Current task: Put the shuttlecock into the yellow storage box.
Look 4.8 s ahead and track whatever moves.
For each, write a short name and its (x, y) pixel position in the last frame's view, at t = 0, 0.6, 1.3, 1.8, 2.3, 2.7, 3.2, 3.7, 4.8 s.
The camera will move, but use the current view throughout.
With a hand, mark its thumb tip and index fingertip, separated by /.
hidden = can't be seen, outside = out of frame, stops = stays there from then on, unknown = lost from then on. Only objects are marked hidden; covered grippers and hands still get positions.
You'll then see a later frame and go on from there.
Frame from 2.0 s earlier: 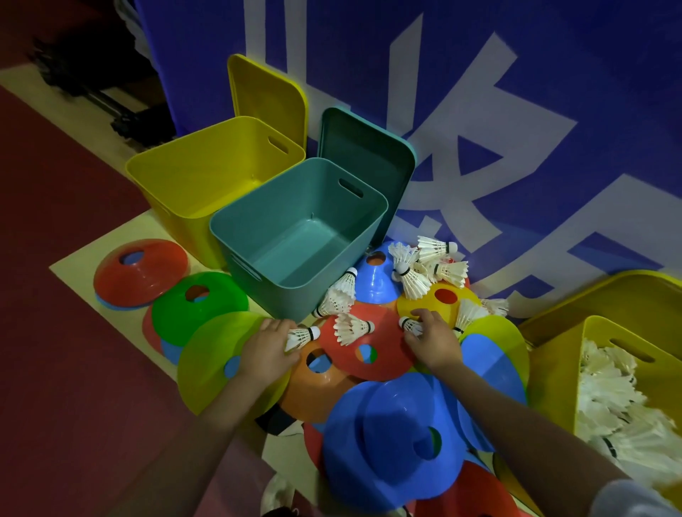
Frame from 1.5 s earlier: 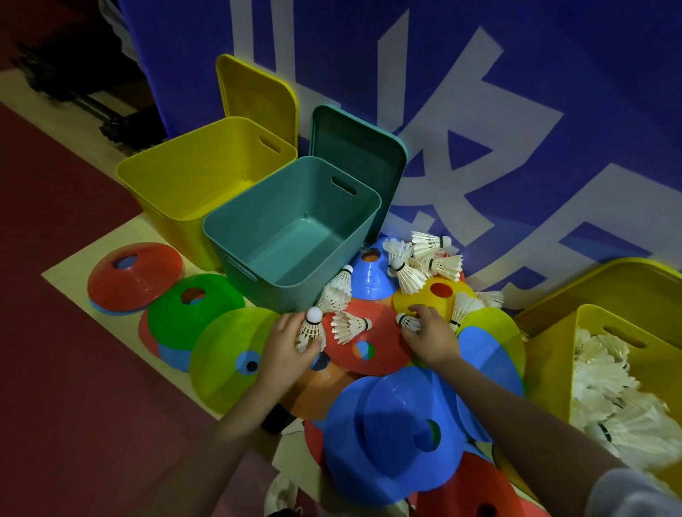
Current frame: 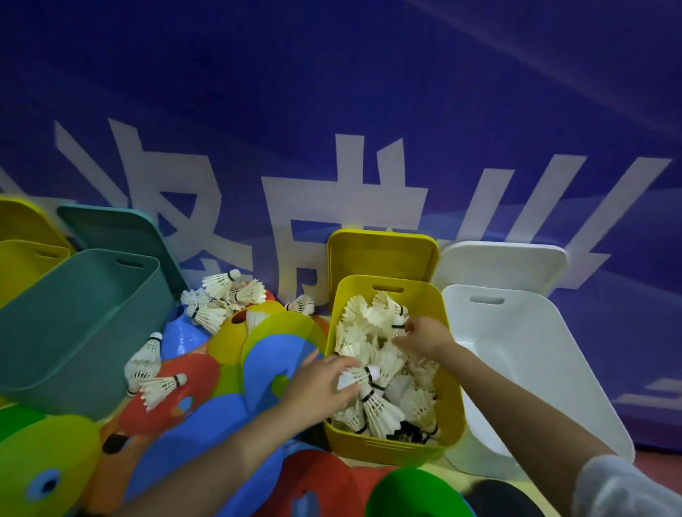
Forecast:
white feather shuttlecock: (358, 377) (352, 393) stops
white feather shuttlecock: (161, 389) (161, 389) (161, 389) (171, 384) (172, 368) (239, 334) (349, 320) (363, 316) (361, 341)
white feather shuttlecock: (256, 322) (256, 322) (256, 322) (255, 324) (244, 307) (321, 299) (384, 322) (408, 321) hidden
left hand: (360, 379)/(360, 357) (351, 370)/(353, 351) (159, 394)/(151, 376) (166, 387)/(173, 366) (170, 372)/(177, 350) (247, 339)/(246, 320) (354, 323)/(350, 307) (351, 295)/(353, 279) (352, 327)/(358, 311)
right hand: (392, 338)/(404, 336) (410, 334)/(413, 314) (248, 324)/(252, 311) (242, 326)/(271, 310) (231, 307)/(247, 289) (317, 291)/(327, 282) (376, 319)/(385, 308) (399, 309)/(413, 298) (433, 321)/(442, 303)

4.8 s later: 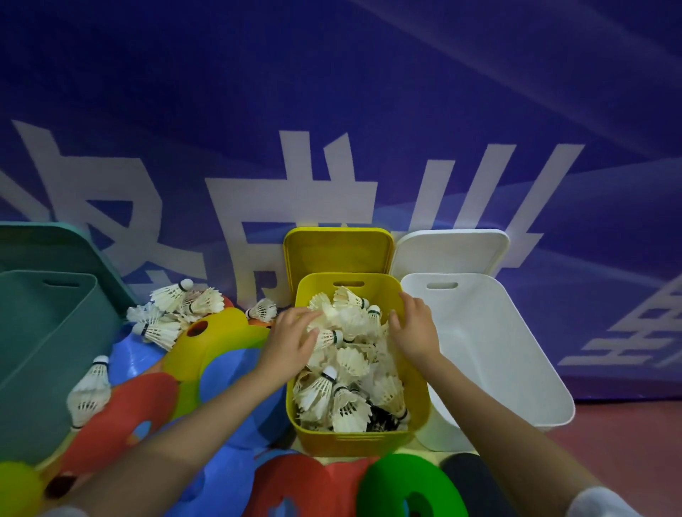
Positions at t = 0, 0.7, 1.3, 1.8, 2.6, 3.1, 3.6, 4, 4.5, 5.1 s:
white feather shuttlecock: (160, 334) (160, 334) (171, 336) (162, 334) (183, 302) (275, 328) (317, 348) (319, 316) (337, 274) (345, 297)
white feather shuttlecock: (261, 311) (261, 311) (259, 307) (257, 308) (260, 288) (382, 351) (373, 389) (383, 416) stops
left hand: (316, 326)/(321, 309) (133, 354)/(130, 333) (166, 362)/(179, 331) (166, 339)/(173, 319) (194, 306)/(186, 286) (287, 331)/(282, 303) (329, 348)/(319, 320) (328, 321)/(317, 296) (345, 277)/(340, 254) (342, 292)/(346, 279)
right hand: (394, 311)/(401, 293) (242, 310)/(246, 302) (240, 305)/(272, 307) (246, 306)/(275, 308) (259, 282)/(272, 270) (378, 348)/(382, 335) (368, 412)/(373, 382) (402, 336)/(408, 315) (411, 325)/(410, 311) (409, 324)/(403, 316)

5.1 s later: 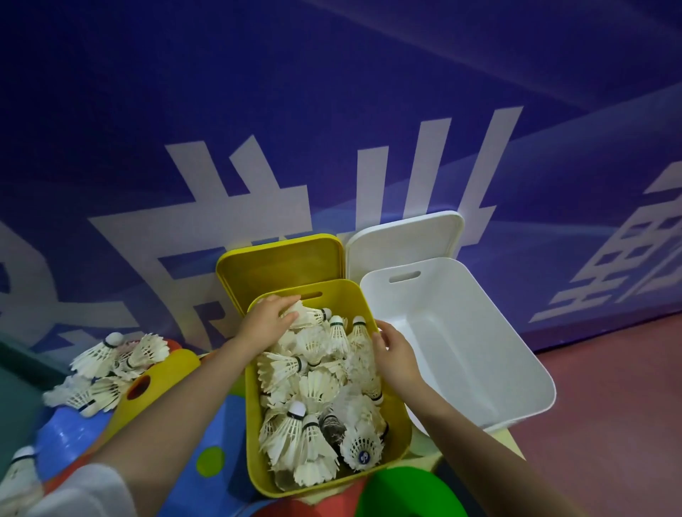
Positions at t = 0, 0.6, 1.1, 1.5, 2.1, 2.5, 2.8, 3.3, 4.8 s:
white feather shuttlecock: (302, 314) (286, 317) stops
white feather shuttlecock: (69, 394) (69, 394) (69, 394) (76, 387) (45, 396) (152, 375) (214, 377) (242, 356) (272, 393)
white feather shuttlecock: (147, 353) (147, 353) (147, 353) (131, 359) (154, 346) (214, 343) (316, 313) (315, 300) (328, 307)
left hand: (297, 310)/(300, 293) (158, 354)/(161, 332) (31, 438)/(24, 414) (78, 381)/(49, 369) (40, 401)/(18, 388) (154, 381)/(141, 349) (220, 376)/(215, 346) (248, 349)/(244, 322) (284, 378)/(267, 345)
right hand: (375, 331)/(368, 322) (276, 337)/(270, 335) (149, 376)/(151, 376) (120, 366)/(119, 346) (132, 350)/(149, 334) (191, 346)/(204, 335) (310, 310)/(312, 305) (319, 305)/(314, 294) (329, 372)/(337, 353)

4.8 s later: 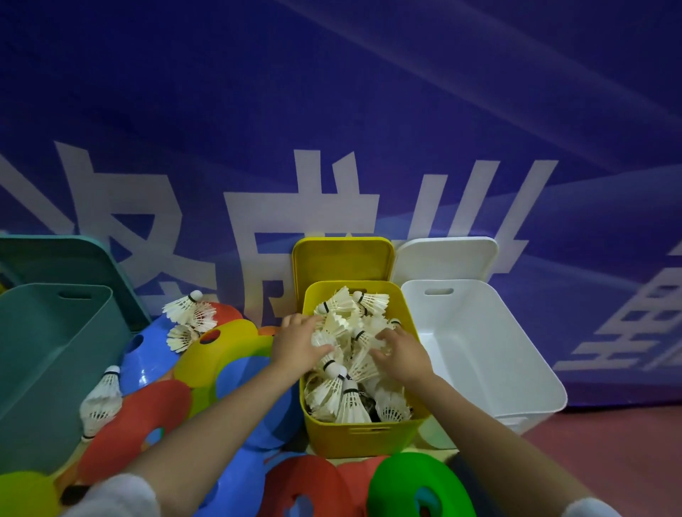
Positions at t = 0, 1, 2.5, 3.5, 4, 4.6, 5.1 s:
white feather shuttlecock: (106, 387) (106, 387) (140, 398) (308, 326) (327, 331) (330, 334) (360, 305)
white feather shuttlecock: (182, 307) (182, 307) (180, 315) (368, 290) (379, 360) (370, 387) (372, 386)
left hand: (334, 343)/(322, 316) (309, 335)/(315, 321) (140, 399)/(135, 394) (313, 327)/(314, 307) (333, 334)/(331, 315) (336, 338)/(334, 316) (364, 307)/(363, 292)
right hand: (370, 348)/(377, 337) (356, 333)/(360, 320) (179, 323)/(194, 308) (373, 295)/(370, 279) (387, 366)/(377, 347) (382, 374)/(379, 371) (408, 322)/(408, 309)

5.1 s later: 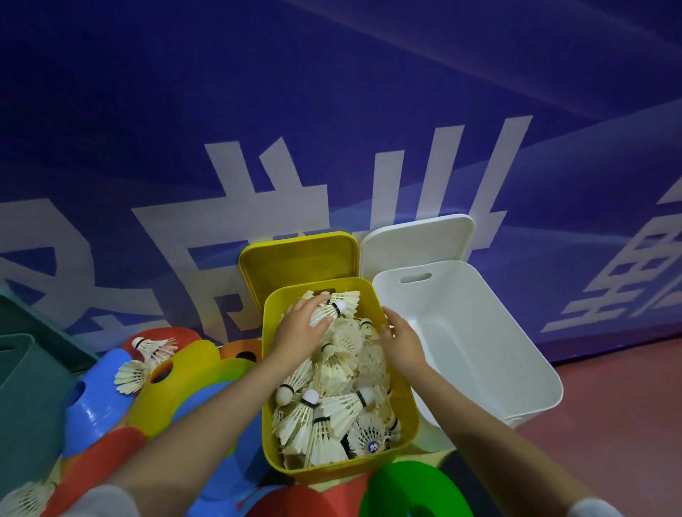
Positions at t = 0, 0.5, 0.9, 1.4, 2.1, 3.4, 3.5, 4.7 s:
white feather shuttlecock: (326, 312) (316, 322) hidden hidden hidden hidden hidden hidden
white feather shuttlecock: (26, 501) (26, 501) (26, 501) (26, 501) (62, 479) (217, 356) (249, 349) (281, 325)
white feather shuttlecock: (155, 350) (155, 350) (155, 350) (155, 350) (143, 347) (313, 306) (350, 304) (337, 298)
left hand: (330, 315)/(328, 296) (315, 312)/(318, 300) (170, 363)/(167, 342) outside (58, 471)/(45, 472) (216, 354)/(212, 340) (250, 349)/(246, 333) (287, 331)/(282, 312)
right hand: (382, 323)/(382, 307) (384, 321)/(388, 310) (267, 337)/(259, 327) (131, 383)/(130, 377) (129, 353)/(146, 333) (306, 302)/(310, 294) (342, 303)/(347, 295) (341, 301)/(343, 296)

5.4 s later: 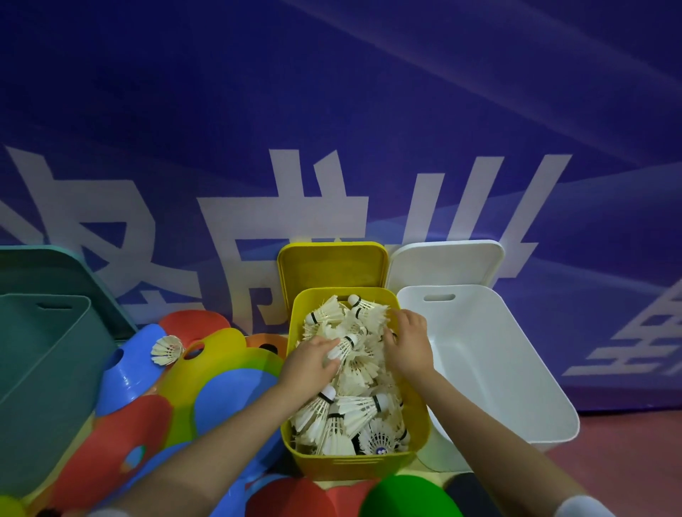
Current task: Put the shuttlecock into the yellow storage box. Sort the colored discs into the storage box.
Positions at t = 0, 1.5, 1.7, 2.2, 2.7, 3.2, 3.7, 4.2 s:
white feather shuttlecock: (167, 350) (173, 345) (168, 364) (163, 379) (172, 332) (330, 369) (324, 393) hidden
yellow-green plastic disc: (241, 365) (241, 365) (237, 373) (223, 351) (282, 300) (423, 316) (377, 336) (315, 341)
left hand: (339, 354)/(338, 331) (175, 344)/(176, 328) (180, 343)/(166, 353) (168, 366)/(173, 364) (176, 325)/(177, 313) (340, 373)/(341, 348) (299, 370)/(303, 351) (227, 401)/(223, 377)
right hand: (388, 327)/(391, 312) (234, 359)/(248, 346) (241, 368)/(250, 348) (238, 331)/(247, 334) (328, 286)/(335, 270) (474, 340)/(477, 319) (431, 352)/(432, 328) (370, 346)/(373, 323)

